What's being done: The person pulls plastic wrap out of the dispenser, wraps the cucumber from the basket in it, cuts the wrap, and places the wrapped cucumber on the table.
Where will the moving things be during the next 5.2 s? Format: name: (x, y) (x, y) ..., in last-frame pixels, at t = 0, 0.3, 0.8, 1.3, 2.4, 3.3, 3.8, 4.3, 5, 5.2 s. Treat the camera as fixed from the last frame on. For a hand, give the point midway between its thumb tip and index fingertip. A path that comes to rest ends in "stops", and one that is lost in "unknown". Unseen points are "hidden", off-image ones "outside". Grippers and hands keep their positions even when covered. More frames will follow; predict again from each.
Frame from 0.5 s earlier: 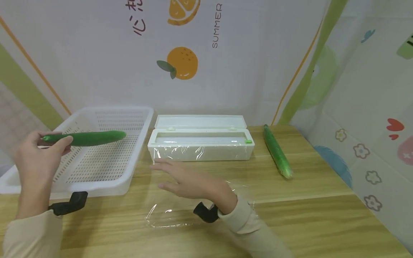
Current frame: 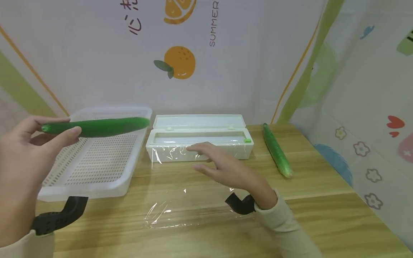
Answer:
green cucumber: (97, 128) (138, 139) (200, 179) (199, 194) (203, 196) (202, 193) stops
clear plastic wrap sheet: (199, 192) (199, 192) (199, 192) (199, 192) (197, 189) (200, 182) stops
left hand: (69, 126) (98, 137) (165, 177) (166, 197) (172, 198) (169, 195) (168, 187) (165, 189) stops
right hand: (187, 159) (203, 153) (233, 182) (231, 193) (222, 213) (221, 190) (233, 193) (235, 181) (231, 182) (231, 182)

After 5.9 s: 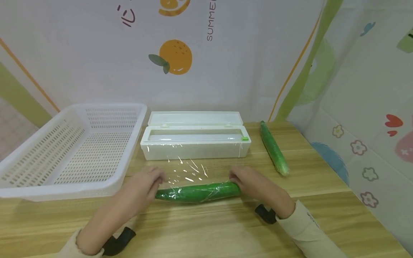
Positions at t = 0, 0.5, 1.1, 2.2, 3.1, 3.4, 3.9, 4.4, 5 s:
green cucumber: (197, 193) (200, 192) (197, 191) (195, 181) (194, 171) (194, 168) stops
clear plastic wrap sheet: (196, 179) (197, 179) (194, 178) (194, 171) (193, 166) (194, 164) (196, 163) (202, 164) (202, 164)
left hand: (161, 182) (173, 194) (171, 193) (169, 184) (167, 174) (164, 170) (170, 165) (231, 149) (245, 154)
right hand: (228, 182) (228, 179) (226, 180) (221, 180) (220, 171) (220, 168) (227, 160) (238, 153) (243, 153)

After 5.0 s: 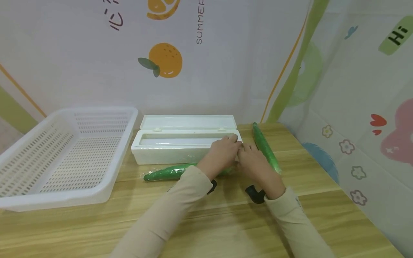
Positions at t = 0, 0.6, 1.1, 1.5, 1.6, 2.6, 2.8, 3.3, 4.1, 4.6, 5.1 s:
green cucumber: (186, 171) (186, 171) (186, 171) (186, 171) (186, 171) (186, 171) (186, 171) (186, 171) (190, 170) (191, 173) (189, 188)
clear plastic wrap sheet: (183, 166) (183, 166) (183, 166) (183, 166) (183, 166) (183, 166) (183, 166) (183, 166) (190, 167) (191, 171) (191, 183)
small green slide cutter: (237, 143) (236, 143) (213, 143) (192, 144) (191, 144) (154, 145) (149, 145) (135, 144) stops
left hand: (237, 155) (231, 152) (209, 149) (189, 149) (188, 148) (153, 153) (147, 154) (135, 152) (168, 172) (169, 175) (167, 188)
right hand: (235, 155) (233, 159) (233, 154) (232, 153) (232, 153) (231, 153) (232, 153) (232, 153) (209, 166) (208, 174) (211, 190)

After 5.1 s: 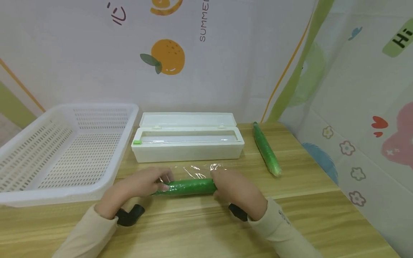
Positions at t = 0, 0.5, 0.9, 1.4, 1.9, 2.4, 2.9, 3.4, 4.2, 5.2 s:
green cucumber: (190, 187) (190, 184) (192, 179) (192, 174) (193, 177) (197, 162) (201, 155) (200, 154) (204, 151) (256, 141)
clear plastic wrap sheet: (192, 181) (190, 183) (192, 179) (192, 175) (193, 177) (198, 162) (203, 156) (203, 156) (209, 153) (259, 141)
left hand: (168, 186) (170, 179) (168, 178) (169, 176) (168, 176) (171, 162) (169, 150) (163, 153) (156, 140) (176, 157)
right hand: (212, 189) (212, 184) (211, 177) (211, 173) (211, 177) (217, 157) (230, 151) (224, 154) (229, 152) (260, 149)

